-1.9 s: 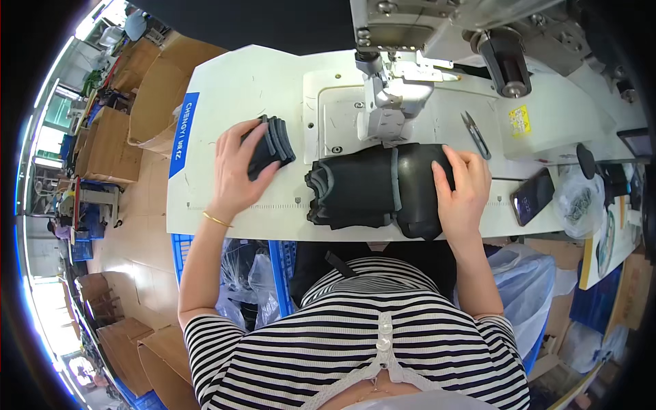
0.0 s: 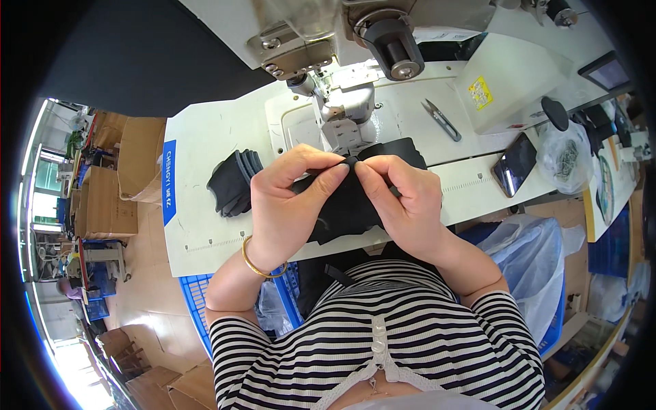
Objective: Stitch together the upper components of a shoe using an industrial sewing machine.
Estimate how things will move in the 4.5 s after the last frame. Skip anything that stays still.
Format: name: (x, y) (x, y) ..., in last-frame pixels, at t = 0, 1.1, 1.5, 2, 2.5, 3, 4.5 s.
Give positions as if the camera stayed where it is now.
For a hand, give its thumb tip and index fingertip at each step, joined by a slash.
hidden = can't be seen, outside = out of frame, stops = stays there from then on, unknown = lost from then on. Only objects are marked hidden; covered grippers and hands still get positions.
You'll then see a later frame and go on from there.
black shoe upper piece with grey edge: (333, 200) (331, 186) (330, 181) (315, 159) (312, 156) (313, 155) (299, 137)
black shoe lining piece: (366, 195) hidden hidden hidden (321, 198) (323, 198) hidden
left hand: (341, 172)/(340, 164) (314, 155)/(311, 147) (315, 149)/(313, 143) (313, 109)/(313, 104) (310, 105)/(309, 95) (308, 107)/(309, 95) (301, 95)/(303, 75)
right hand: (361, 171)/(361, 170) (366, 176)/(363, 172) (366, 171)/(364, 169) (356, 149)/(347, 154) (356, 142)/(346, 147) (355, 146)/(345, 148) (343, 140)/(334, 143)

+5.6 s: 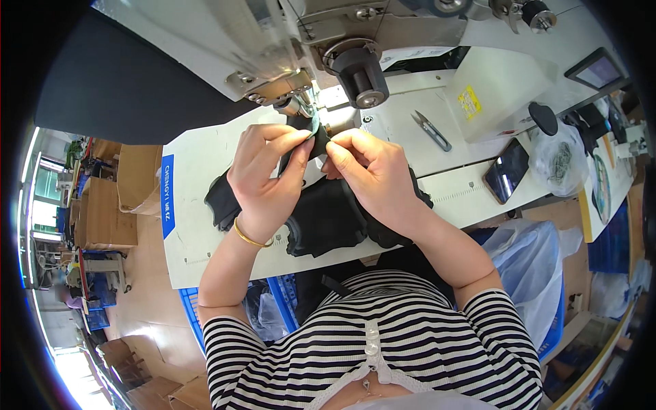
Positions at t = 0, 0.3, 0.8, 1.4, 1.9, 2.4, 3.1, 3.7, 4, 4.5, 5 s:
black shoe upper piece with grey edge: (302, 138) (299, 130) (298, 128) (301, 127) (299, 123) (291, 112) (294, 124) (295, 134) (289, 122) (213, 196) (213, 196)
black shoe lining piece: (386, 230) (386, 230) (386, 230) (386, 230) (386, 230) (386, 230) (386, 230) (386, 230) (386, 230) (386, 230) (363, 208)
left hand: (307, 148)/(305, 134) (310, 165)/(316, 144) (313, 170)/(320, 147) (305, 165)/(312, 141) (300, 152)/(306, 126) (298, 128)/(300, 119) (302, 125)/(301, 118) (298, 129)/(291, 119) (273, 136)/(278, 109) (282, 210)/(272, 185) (336, 200)/(326, 182)
right hand: (332, 151)/(329, 153) (333, 150)/(327, 157) (335, 146)/(330, 156) (330, 142)/(325, 153) (335, 150)/(327, 156) (332, 159)/(324, 166) (333, 173)/(329, 182) (375, 168)/(383, 151) (386, 186)/(404, 156) (398, 176)/(400, 156) (404, 166)/(403, 159)

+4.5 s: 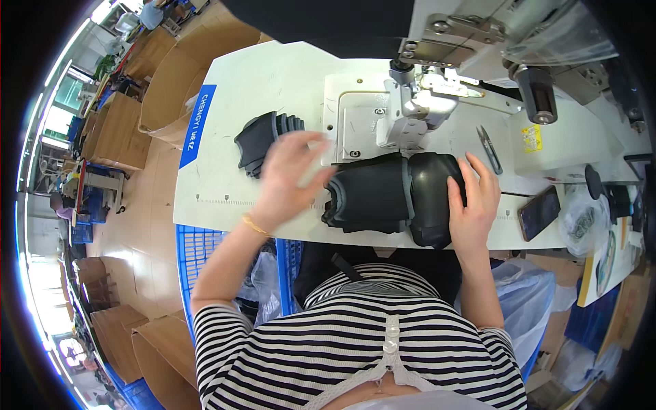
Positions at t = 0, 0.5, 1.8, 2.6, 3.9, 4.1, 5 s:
black shoe upper piece with grey edge: (370, 194) (379, 193) (398, 195) (397, 175) (391, 139) (387, 133) (382, 126)
black shoe lining piece: (434, 199) (434, 199) (426, 208) hidden (387, 186) (386, 178) (379, 169)
left hand: (329, 173)/(328, 144) (388, 181)/(385, 161) (411, 187)/(404, 172) (378, 137)/(377, 125) (392, 94)/(393, 89) (386, 88)/(386, 77) (386, 89)/(390, 79)
right hand: (453, 180)/(463, 162) (464, 172)/(466, 166) (422, 189)/(424, 178) (426, 189)/(423, 178) (431, 151)/(417, 149) (428, 145)/(414, 143) (421, 152)/(406, 149)

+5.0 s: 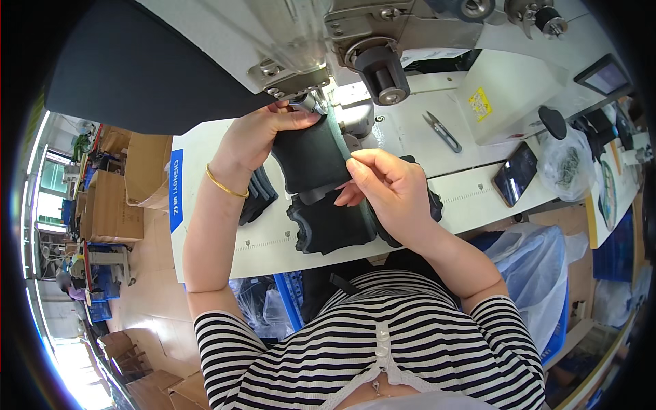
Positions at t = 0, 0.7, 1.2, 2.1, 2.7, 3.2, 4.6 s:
black shoe upper piece with grey edge: (310, 154) (304, 140) (323, 138) (327, 125) (320, 124) (320, 122) (306, 107)
black shoe lining piece: (316, 194) (310, 177) hidden hidden hidden hidden hidden
left hand: (310, 117)/(314, 105) (295, 101)/(296, 77) (329, 154)/(312, 127) (323, 157)/(335, 147) (319, 155)/(330, 141) (316, 161)/(325, 139) (311, 122)/(313, 115)
right hand: (353, 165)/(342, 166) (345, 142)/(334, 147) (341, 145)/(334, 141) (349, 143)/(344, 156) (345, 148)/(343, 162) (343, 141)/(340, 158) (346, 159)/(337, 164)

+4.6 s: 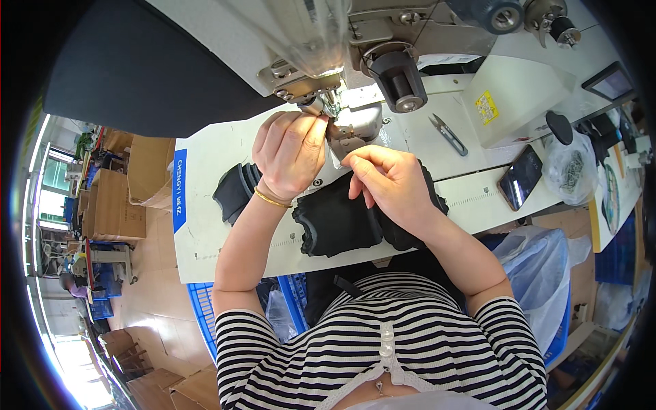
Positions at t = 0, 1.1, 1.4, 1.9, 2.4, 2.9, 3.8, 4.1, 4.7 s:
black shoe upper piece with grey edge: (315, 111) (309, 120) (238, 187) (230, 193) stops
black shoe upper piece with grey edge: (338, 217) (338, 217) (338, 217) (348, 217) (345, 222) (342, 222) (344, 204) (343, 200) (327, 173)
black shoe lining piece: (403, 231) (403, 231) (403, 231) (398, 209) (417, 197) (381, 224) (394, 210) hidden hidden
left hand: (318, 125)/(320, 117) (292, 134)/(294, 106) (233, 203)/(230, 178) (357, 207)/(353, 184) (343, 205)/(341, 200) (346, 203)/(343, 198) (329, 177)/(327, 168) (323, 172)/(321, 161) (324, 128)/(324, 121)
right hand: (353, 162)/(343, 168) (410, 187)/(426, 159) (411, 186)/(426, 158) (418, 185)/(430, 163) (448, 171)/(456, 159) (374, 202)/(371, 192) (374, 202)/(373, 187) (378, 196)/(373, 191) (366, 169)/(358, 173)

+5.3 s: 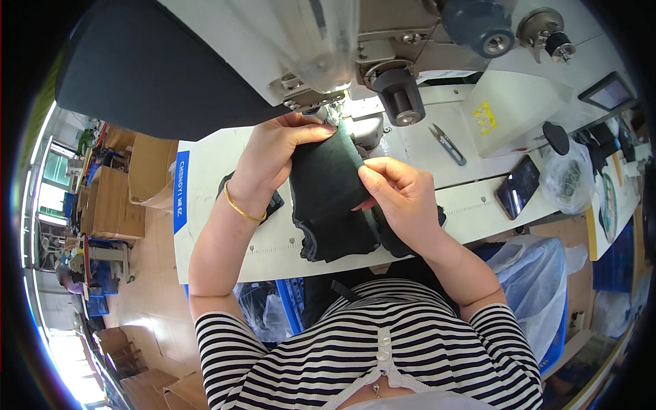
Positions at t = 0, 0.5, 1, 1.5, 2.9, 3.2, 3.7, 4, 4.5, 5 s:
black shoe upper piece with grey edge: (326, 177) (321, 172) (322, 166) (314, 156) (333, 136) (333, 135) (330, 135) (329, 134) (329, 127) (320, 118)
black shoe lining piece: hidden hidden (327, 207) (315, 194) hidden hidden hidden hidden hidden hidden
left hand: (327, 129)/(323, 123) (324, 122)/(327, 114) (326, 131)/(322, 121) (315, 117)/(322, 99) (334, 174)/(344, 156) (333, 171)/(346, 157) (327, 165)/(340, 155) (324, 162)/(338, 153) (321, 161)/(330, 135) (322, 135)/(326, 125)
right hand: (363, 171)/(354, 175) (358, 172)/(350, 170) (360, 183)/(351, 185) (351, 166)/(342, 168) (360, 159)/(353, 167) (362, 157)/(353, 167) (354, 161)/(353, 172) (353, 156)/(350, 170) (352, 152)/(345, 161) (353, 161)/(344, 168)

